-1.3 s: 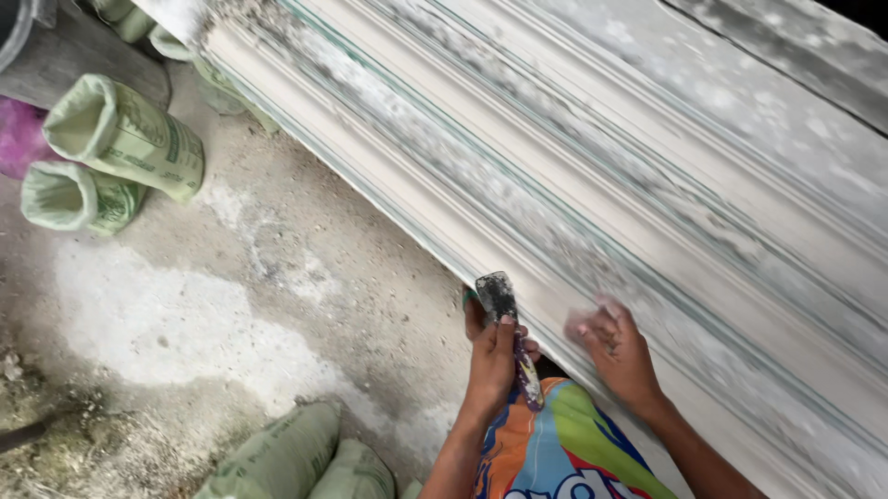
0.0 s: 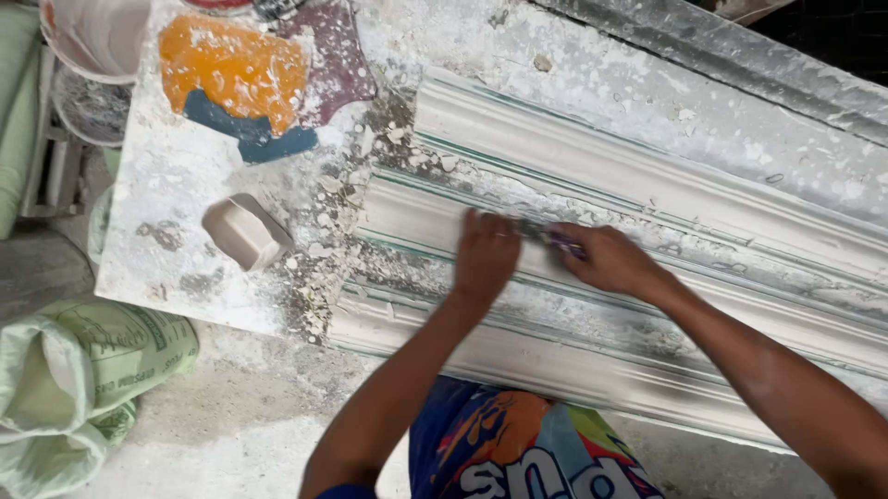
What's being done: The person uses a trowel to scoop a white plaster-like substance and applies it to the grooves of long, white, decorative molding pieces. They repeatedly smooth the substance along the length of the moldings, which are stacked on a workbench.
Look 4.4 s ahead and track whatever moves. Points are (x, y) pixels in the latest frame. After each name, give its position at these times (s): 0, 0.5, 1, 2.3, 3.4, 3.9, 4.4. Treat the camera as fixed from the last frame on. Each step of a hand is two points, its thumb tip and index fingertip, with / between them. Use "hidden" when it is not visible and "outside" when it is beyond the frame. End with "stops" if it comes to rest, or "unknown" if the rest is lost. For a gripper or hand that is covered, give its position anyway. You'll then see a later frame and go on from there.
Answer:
putty knife with purple handle: (545, 236) (478, 212) (365, 184) (491, 195) (646, 271) (699, 285) (685, 267)
left hand: (510, 233)/(512, 231) (409, 227)/(425, 183) (376, 180)/(370, 183) (532, 211)/(496, 208) (647, 271)/(647, 275) (705, 286)/(706, 292) (710, 285)/(686, 273)
right hand: (561, 258)/(544, 229) (486, 222)/(472, 212) (372, 212)/(369, 192) (696, 337)/(727, 321) (694, 339)/(726, 319) (678, 337)/(722, 321) (885, 397)/outside

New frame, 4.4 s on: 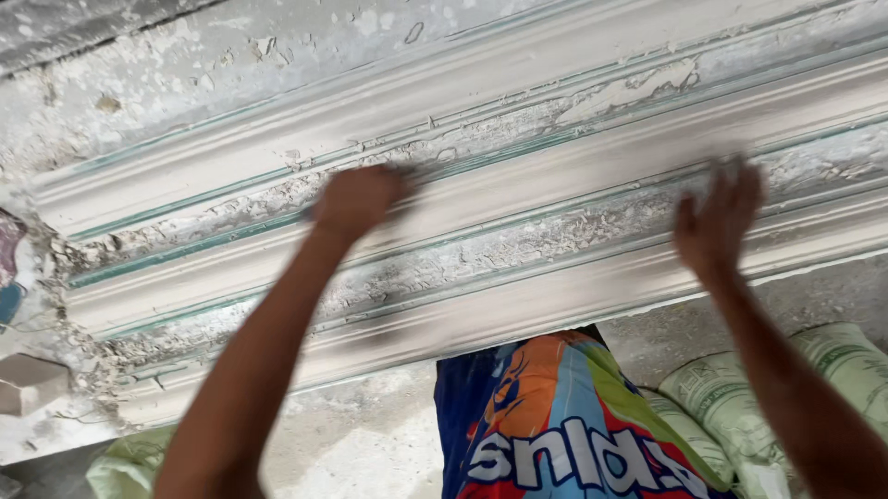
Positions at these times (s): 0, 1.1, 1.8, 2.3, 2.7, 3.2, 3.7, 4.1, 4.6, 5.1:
putty knife with purple handle: (375, 190) (574, 155) (614, 116) outside outside (845, 76) (870, 80) outside outside outside
left hand: (408, 193)/(397, 189) (575, 161)/(591, 145) (638, 111)/(590, 136) outside outside (847, 116)/(860, 64) (872, 77)/(876, 62) outside outside outside
right hand: (688, 193)/(716, 160) (712, 190)/(761, 150) outside outside outside outside outside outside outside outside

